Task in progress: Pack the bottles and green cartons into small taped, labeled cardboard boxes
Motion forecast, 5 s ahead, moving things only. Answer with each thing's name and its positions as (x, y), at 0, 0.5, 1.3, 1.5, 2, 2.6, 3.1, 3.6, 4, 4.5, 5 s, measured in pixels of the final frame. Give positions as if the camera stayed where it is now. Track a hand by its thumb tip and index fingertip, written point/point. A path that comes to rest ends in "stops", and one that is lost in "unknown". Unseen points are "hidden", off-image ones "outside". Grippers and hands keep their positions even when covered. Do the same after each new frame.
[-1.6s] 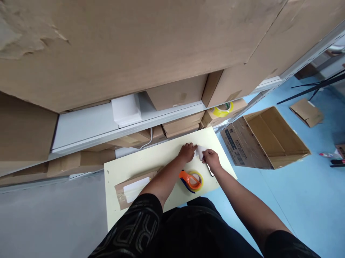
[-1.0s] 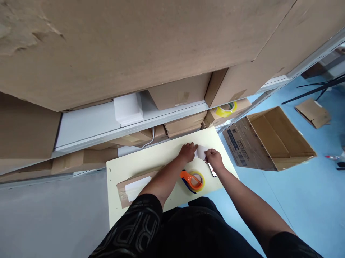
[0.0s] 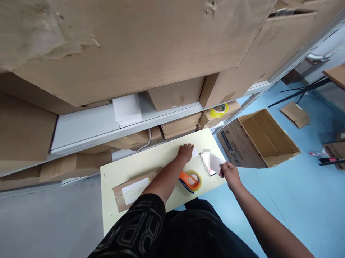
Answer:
white shipping label: (216, 163) (200, 160) (151, 188) (138, 201) (135, 210) (133, 212) (126, 218) (120, 223) (120, 221) (118, 217) (105, 229)
label backing paper: hidden hidden hidden hidden hidden hidden hidden hidden hidden (106, 226) (86, 249)
left hand: (190, 153)/(195, 146) (186, 150)/(189, 158) (128, 196)/(134, 193) (119, 218)/(125, 205) (108, 238)/(118, 227) (95, 247)/(112, 231) (103, 235)/(118, 222) (109, 231)/(121, 223) (113, 226)/(122, 219) (92, 236)/(98, 233) outside
right hand: (219, 164)/(222, 169) (207, 172)/(207, 175) (173, 190)/(173, 185) (146, 212)/(151, 204) (131, 219)/(139, 219) (135, 214)/(140, 211) (136, 211)/(143, 202) (119, 224)/(123, 221) (122, 219)/(125, 225) (123, 208)/(128, 212) (108, 225)/(113, 228)

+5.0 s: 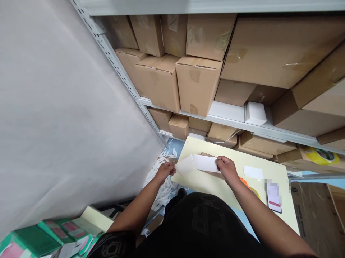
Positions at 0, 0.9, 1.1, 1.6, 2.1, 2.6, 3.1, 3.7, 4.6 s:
white shipping label: (206, 163) (208, 160) (208, 157) (216, 162) (218, 164) (215, 163) stops
left hand: (177, 165)/(174, 168) (149, 173)/(147, 173) (164, 166)/(164, 168) (206, 159)/(203, 160) (208, 162)/(207, 163) (207, 162)/(206, 161) (205, 162)/(205, 158) (207, 163)/(211, 158) (202, 163)/(200, 154)
right hand: (217, 161)/(217, 165) (219, 161)/(219, 162) (221, 162)/(220, 162) (230, 171)/(228, 169) (229, 172)/(228, 170) (226, 170)/(223, 167) (224, 169)/(223, 165) (223, 168)/(222, 162) (228, 171)/(229, 168)

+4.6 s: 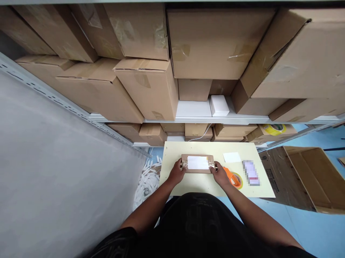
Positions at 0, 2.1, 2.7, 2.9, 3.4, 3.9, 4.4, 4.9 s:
white shipping label: (198, 163) (233, 150) (325, 186) outside outside outside outside hidden
small flat taped cardboard box: (197, 163) (231, 152) (315, 186) outside outside outside outside hidden
left hand: (186, 168)/(182, 158) (215, 145)/(216, 143) (305, 170)/(299, 166) (340, 178)/(329, 174) outside outside outside outside/(343, 162)
right hand: (211, 167)/(212, 163) (258, 163)/(250, 160) outside/(340, 205) outside outside outside outside outside

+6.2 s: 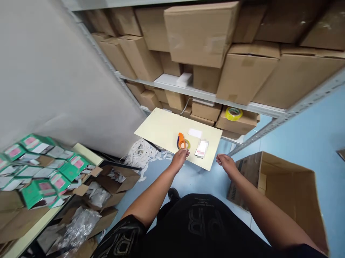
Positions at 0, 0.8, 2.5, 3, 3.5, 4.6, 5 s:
green carton with pink picture: (31, 143) (31, 143) (31, 143) (31, 143) (24, 148) (37, 154) (83, 139)
left hand: (186, 149)/(189, 151) (139, 143)/(143, 146) (28, 161)/(31, 162) unknown
right hand: (217, 155)/(216, 156) (167, 138)/(168, 141) (55, 144)/(62, 145) (32, 146)/(40, 147) (30, 147)/(37, 145) (42, 140)/(53, 139) (97, 129)/(102, 129)

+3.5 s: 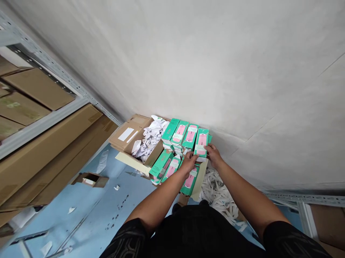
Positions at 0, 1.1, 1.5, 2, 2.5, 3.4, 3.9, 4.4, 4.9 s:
green carton with pink picture: (202, 143) (197, 180) outside outside outside outside outside outside outside
right hand: (204, 146)/(206, 145) (216, 174)/(219, 174) outside outside outside outside outside outside outside

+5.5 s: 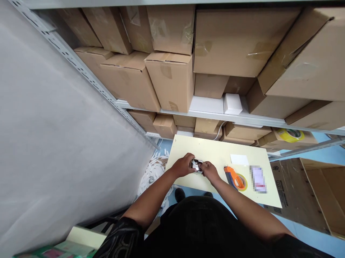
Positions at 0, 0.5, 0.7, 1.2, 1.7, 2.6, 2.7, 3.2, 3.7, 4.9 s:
green carton with pink picture: (197, 166) (195, 167) (195, 166) (198, 167) (198, 167) (194, 157) stops
pale blue bottle: (196, 166) (194, 166) (195, 165) (196, 166) (197, 166) (188, 159) (189, 162) (194, 172) (205, 179) (207, 167)
left hand: (195, 171)/(196, 159) (193, 174)/(196, 161) (193, 172)/(195, 159) (196, 171)/(194, 163) (197, 170)/(196, 164) (186, 164)/(188, 151) (186, 167)/(188, 155) (194, 178)/(195, 169) (211, 186)/(208, 170) (200, 182)/(204, 172)
right hand: (200, 165)/(201, 166) (199, 172)/(197, 164) (199, 171)/(199, 160) (196, 177)/(197, 158) (196, 173)/(196, 160) (194, 166)/(197, 148) (194, 166)/(198, 147) (206, 170)/(204, 162) (203, 186)/(199, 173) (211, 158)/(207, 153)

